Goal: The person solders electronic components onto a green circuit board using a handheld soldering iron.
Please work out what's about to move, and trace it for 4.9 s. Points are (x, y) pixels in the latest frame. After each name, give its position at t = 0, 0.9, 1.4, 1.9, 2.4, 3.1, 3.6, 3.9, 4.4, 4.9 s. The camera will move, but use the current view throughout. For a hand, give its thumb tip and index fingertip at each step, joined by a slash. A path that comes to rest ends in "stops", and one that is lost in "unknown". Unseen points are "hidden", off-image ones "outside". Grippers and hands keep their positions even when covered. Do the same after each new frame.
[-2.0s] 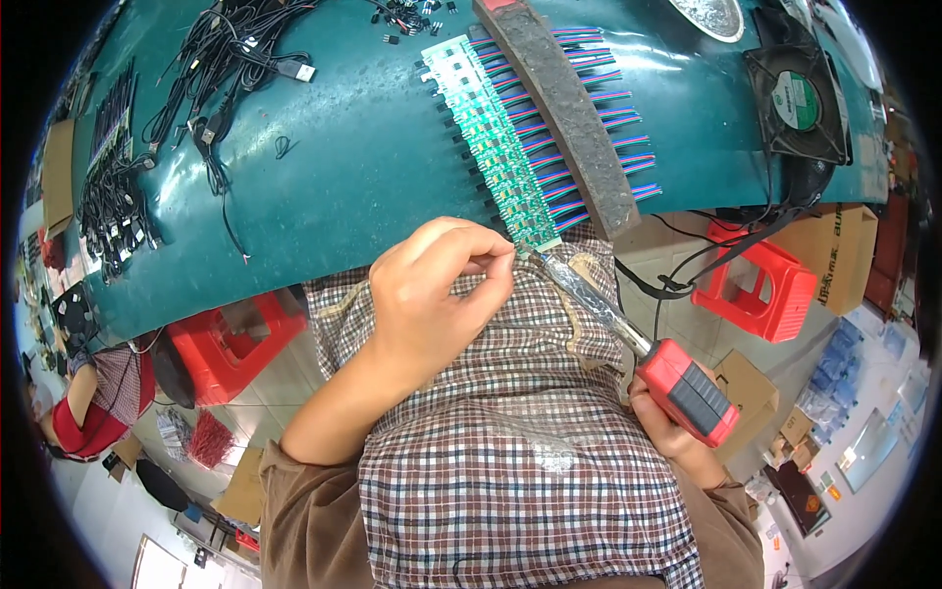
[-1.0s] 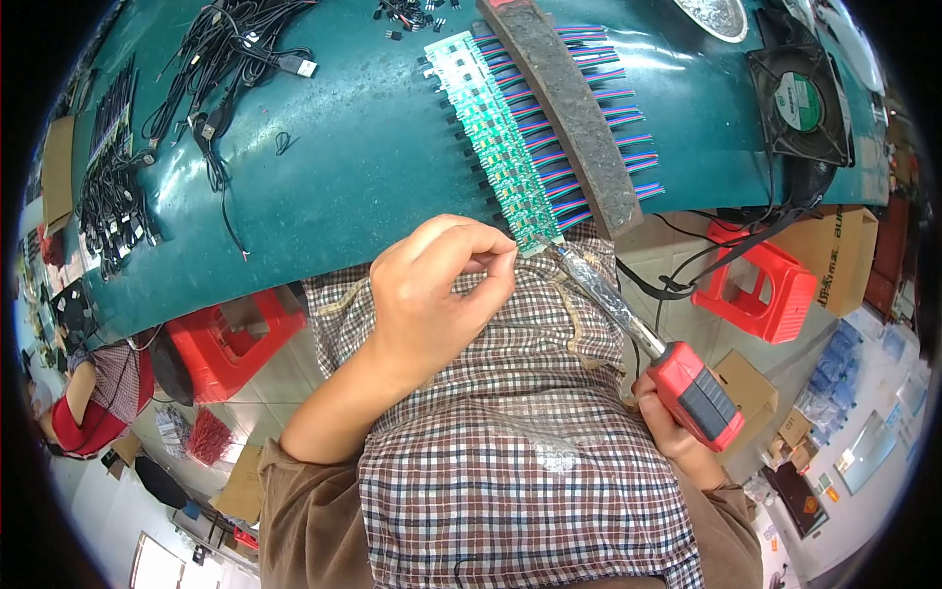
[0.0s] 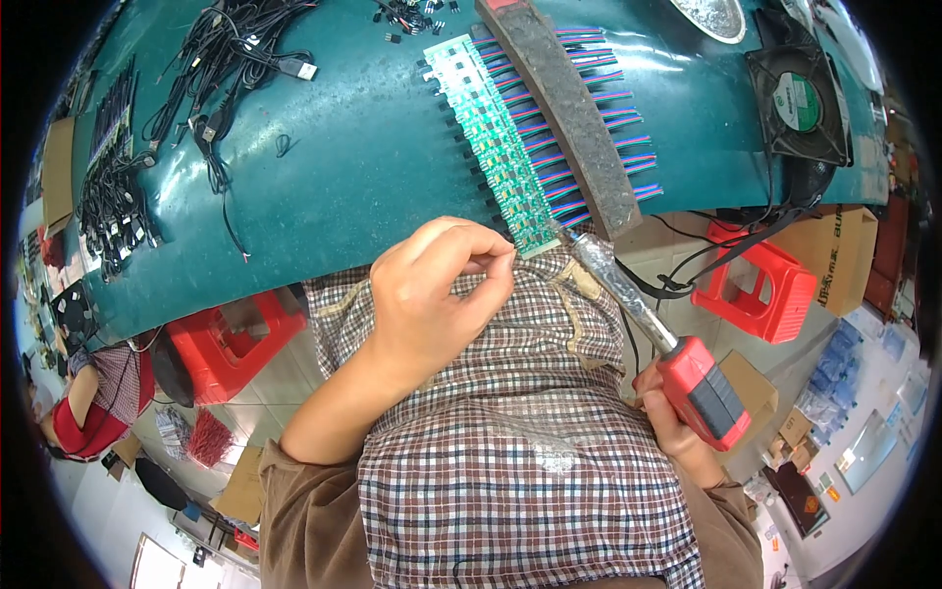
red soldering gun: (686, 365) (741, 205) (753, 186) (727, 148) (581, 49) (727, 55) (667, 48) (626, 76) (636, 67) (691, 193)
bundled black USB cable: hidden hidden (292, 182) (335, 184) (401, 189) (550, 165) (407, 153) (414, 146) (408, 101) (404, 66)
left hand: (500, 254)/(500, 247) (316, 83)/(299, 73) (316, 119)/(295, 118) (429, 133)/(435, 113) (495, 189)/(458, 161) (543, 196)/(540, 189) (473, 145)/(461, 141) (485, 139)/(467, 135) (461, 112)/(445, 105) (440, 76)/(427, 72)
right hand: (630, 402)/(643, 384) (667, 260)/(685, 206) (672, 240)/(688, 196) (627, 229)/(659, 163) (541, 205)/(571, 101) (573, 179)/(611, 93) (557, 176)/(605, 85) (544, 198)/(582, 112) (551, 206)/(584, 115) (635, 277)/(642, 230)

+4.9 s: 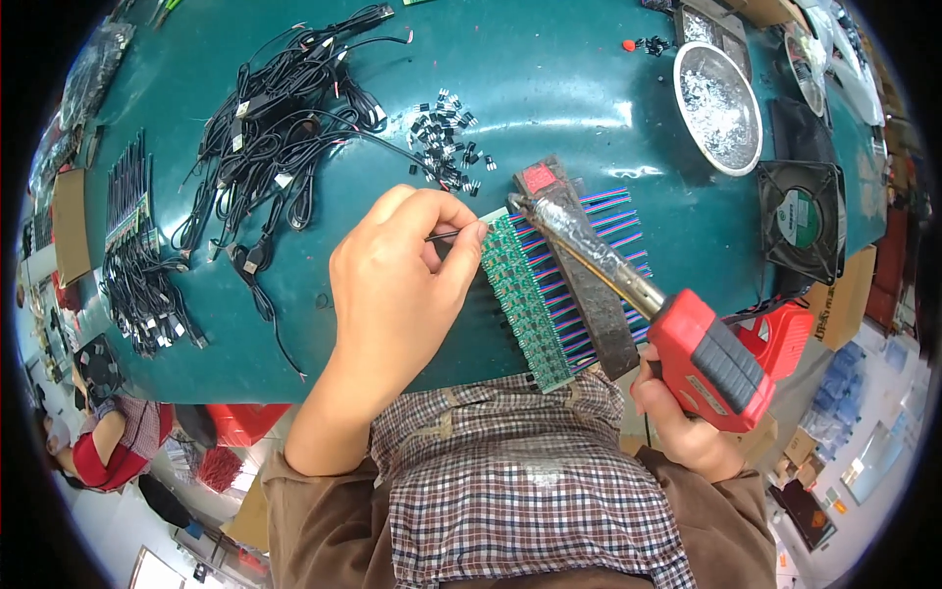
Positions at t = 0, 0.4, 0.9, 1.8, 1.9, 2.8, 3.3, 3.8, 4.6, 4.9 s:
red soldering gun: (683, 324) (658, 332) (679, 332) (666, 346) (665, 346) (684, 338) (708, 333) (715, 334) (634, 293) (753, 265)
bundled black USB cable: (442, 236) (437, 240) (438, 240) (454, 257) (454, 258) (456, 257) (392, 295) (392, 295) (392, 295) hidden
bundled black USB cable: (262, 296) (262, 296) (262, 296) (262, 296) (262, 296) (262, 296) (262, 296) (433, 322) (416, 355) (460, 284)
left hand: (471, 228)/(459, 226) (465, 229)/(456, 228) (467, 232)/(459, 229) (482, 235)/(464, 242) (483, 235)/(464, 242) (476, 236)/(461, 240) (275, 365)/(286, 346) (415, 332)/(417, 320) (553, 369)/(557, 361) (477, 281)/(471, 280)
right hand: (628, 394)/(637, 357) (619, 398)/(623, 358) (626, 396)/(631, 359) (618, 410)/(623, 374) (619, 410)/(623, 374) (639, 395)/(649, 387) (656, 387)/(664, 371) (650, 392)/(663, 380) (591, 361)/(619, 316) (643, 339)/(660, 315)

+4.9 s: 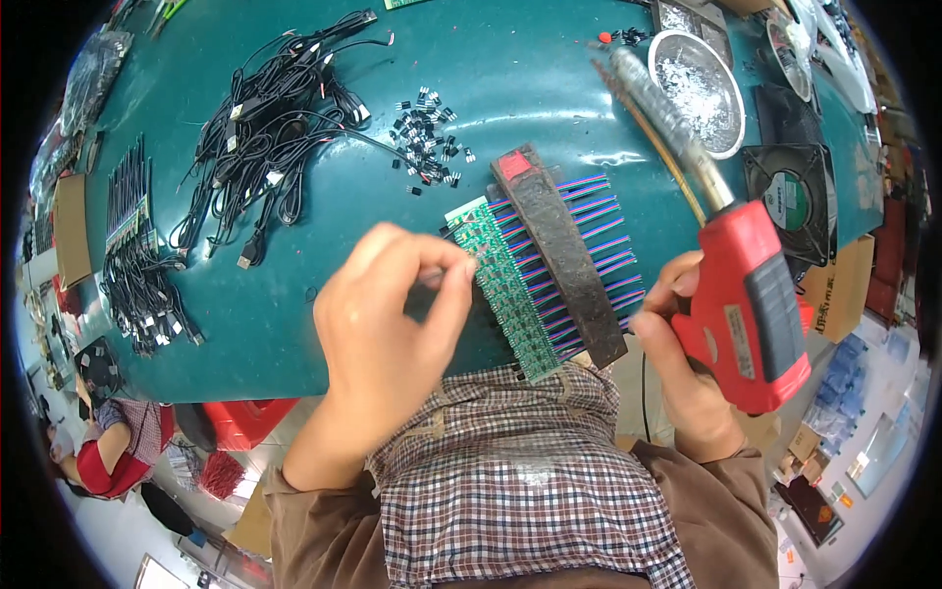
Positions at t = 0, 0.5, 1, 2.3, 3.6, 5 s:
red soldering gun: (739, 244) (653, 331) (647, 336) (652, 335) (663, 345) (687, 335)
bundled black USB cable: (442, 272) (426, 239) (421, 228) (427, 226) (447, 230) (451, 237)
left hand: (461, 271)/(454, 270) (456, 233)/(443, 234) (453, 231)/(440, 228) (452, 232)/(442, 226) (458, 237)/(441, 225) (462, 238)/(440, 234)
right hand: (630, 325)/(646, 300) (609, 396)/(619, 360) (605, 396)/(610, 360) (606, 397)/(611, 358) (615, 408)/(619, 370) (641, 391)/(644, 365)

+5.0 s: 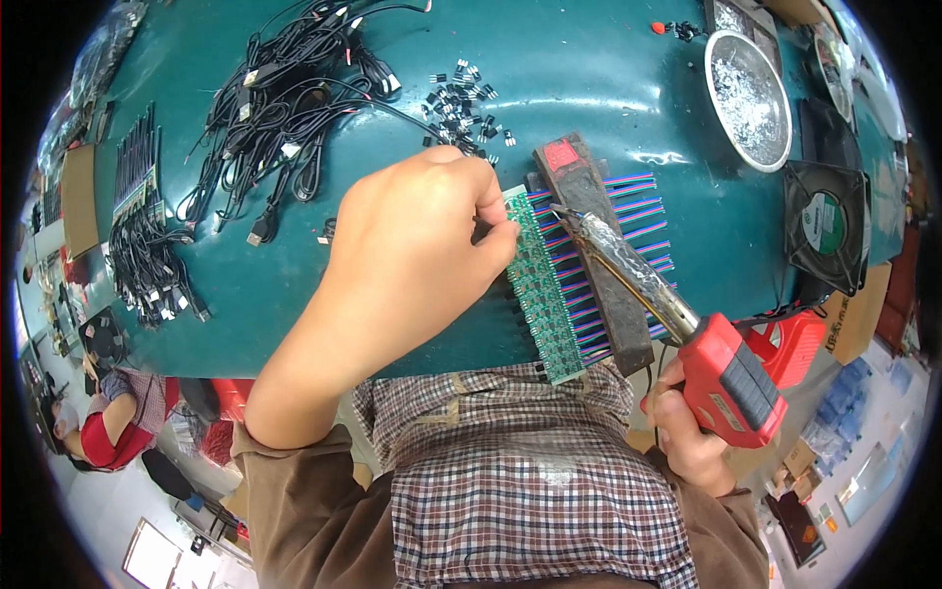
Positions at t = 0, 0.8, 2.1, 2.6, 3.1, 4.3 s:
red soldering gun: (712, 348) (728, 339) (650, 202) (634, 235) (720, 280) (667, 354)
bundled black USB cable: (483, 224) (351, 222) stops
bundled black USB cable: hidden (260, 223) (281, 228) (290, 238) (280, 239) (298, 227)
left hand: (493, 225)/(470, 219) (172, 106)/(165, 83) (521, 340)/(543, 329) (550, 371)/(550, 357) (492, 269)/(489, 260) (494, 240)/(497, 224)
right hand: (659, 399)/(666, 374) (666, 391)/(680, 365) (586, 356)/(636, 260) (588, 347)/(624, 286) (640, 358)/(658, 327) (625, 407)/(637, 376)

